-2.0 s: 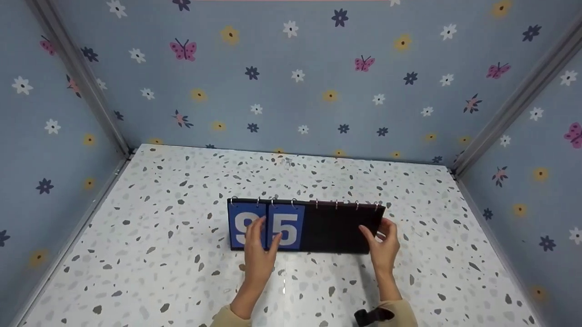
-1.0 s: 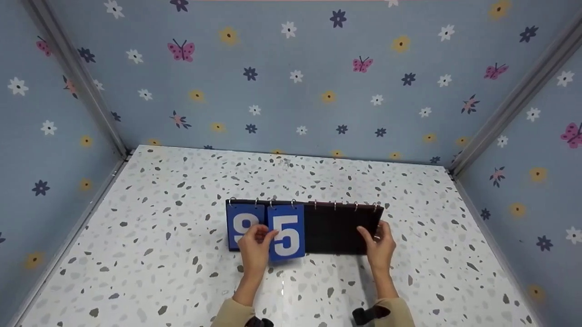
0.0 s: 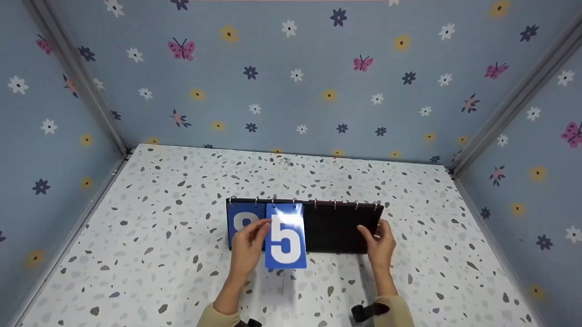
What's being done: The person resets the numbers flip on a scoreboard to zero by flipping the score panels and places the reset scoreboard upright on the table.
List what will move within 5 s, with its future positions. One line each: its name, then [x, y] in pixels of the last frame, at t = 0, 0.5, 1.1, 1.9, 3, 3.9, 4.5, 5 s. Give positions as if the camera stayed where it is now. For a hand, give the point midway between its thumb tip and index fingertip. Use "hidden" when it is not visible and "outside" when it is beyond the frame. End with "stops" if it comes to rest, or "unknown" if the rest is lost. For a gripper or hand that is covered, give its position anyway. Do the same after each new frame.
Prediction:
blue number card 5/4: [286, 236] [286, 214] [284, 179] [286, 177] [287, 176] hidden hidden hidden
left hand: [264, 219] [262, 207] [263, 180] [265, 170] [267, 176] [264, 209] [267, 221] [268, 223]

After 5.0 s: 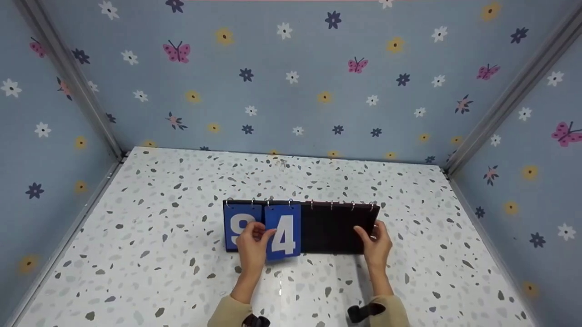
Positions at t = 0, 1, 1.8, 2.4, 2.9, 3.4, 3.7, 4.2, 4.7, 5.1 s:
blue number card 4/3: [283, 233] [281, 239] [284, 209] [290, 179] [283, 175] hidden hidden hidden hidden hidden
left hand: [265, 224] [262, 223] [261, 202] [268, 177] [265, 172] [263, 178] [262, 192] [264, 214] [265, 223] [267, 224]

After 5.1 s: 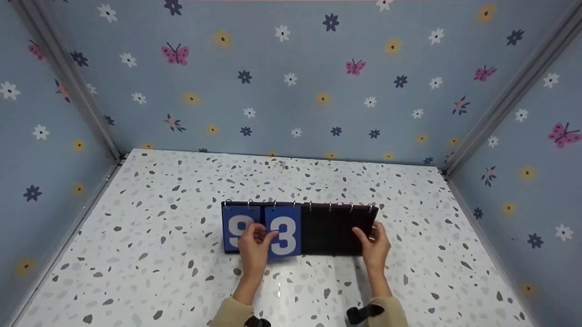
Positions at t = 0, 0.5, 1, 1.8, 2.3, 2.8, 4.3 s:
blue number card 3/2: [283, 233] [282, 233] [280, 240] [282, 224] [285, 197] [285, 173] hidden
left hand: [266, 226] [264, 226] [264, 227] [259, 213] [262, 190] [265, 174] [263, 217]

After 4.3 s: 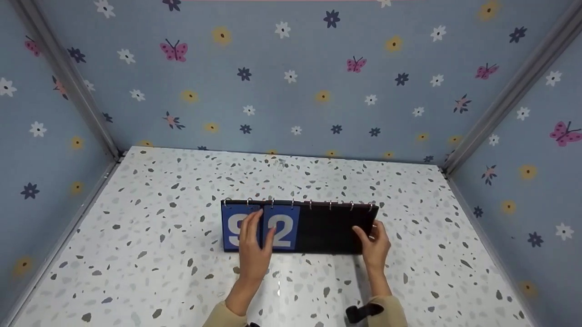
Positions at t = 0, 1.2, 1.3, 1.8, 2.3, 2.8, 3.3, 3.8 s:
blue number card 2/1: [281, 229] [283, 232] [283, 233] [282, 234] [283, 239] [285, 231] [286, 202] [292, 176]
left hand: [263, 215] [266, 225] [265, 226] [262, 225] [262, 225] [259, 218] [265, 196] [267, 173]

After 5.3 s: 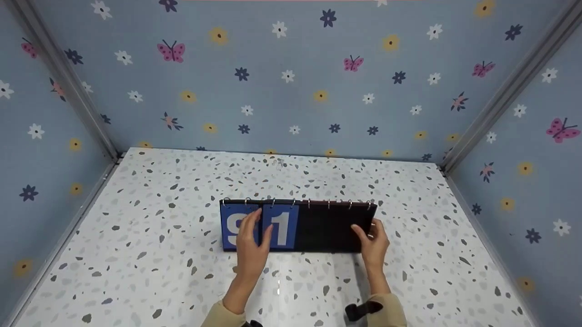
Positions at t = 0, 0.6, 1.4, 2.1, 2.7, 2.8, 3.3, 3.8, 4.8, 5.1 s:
blue number card 1/0: [280, 227] [280, 227] [285, 237] [284, 214] [284, 180] [284, 176] [284, 171] hidden hidden hidden
left hand: [260, 214] [261, 224] [265, 227] [261, 211] [261, 178] [262, 174] [264, 164] [259, 170] [224, 212] [223, 217]

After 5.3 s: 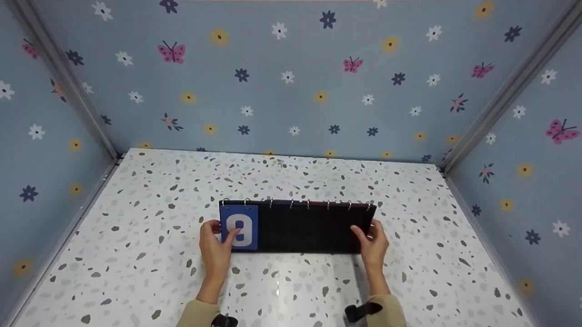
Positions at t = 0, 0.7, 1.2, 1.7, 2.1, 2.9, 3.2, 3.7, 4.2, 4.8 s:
blue number card 9/8: [239, 228] [235, 227] [234, 236] [233, 230] [232, 209] [240, 170] [240, 171] hidden hidden hidden
left hand: [223, 221] [219, 222] [217, 223] [210, 215] [214, 204] [220, 169] [221, 170] [217, 176] [213, 201] [223, 220]

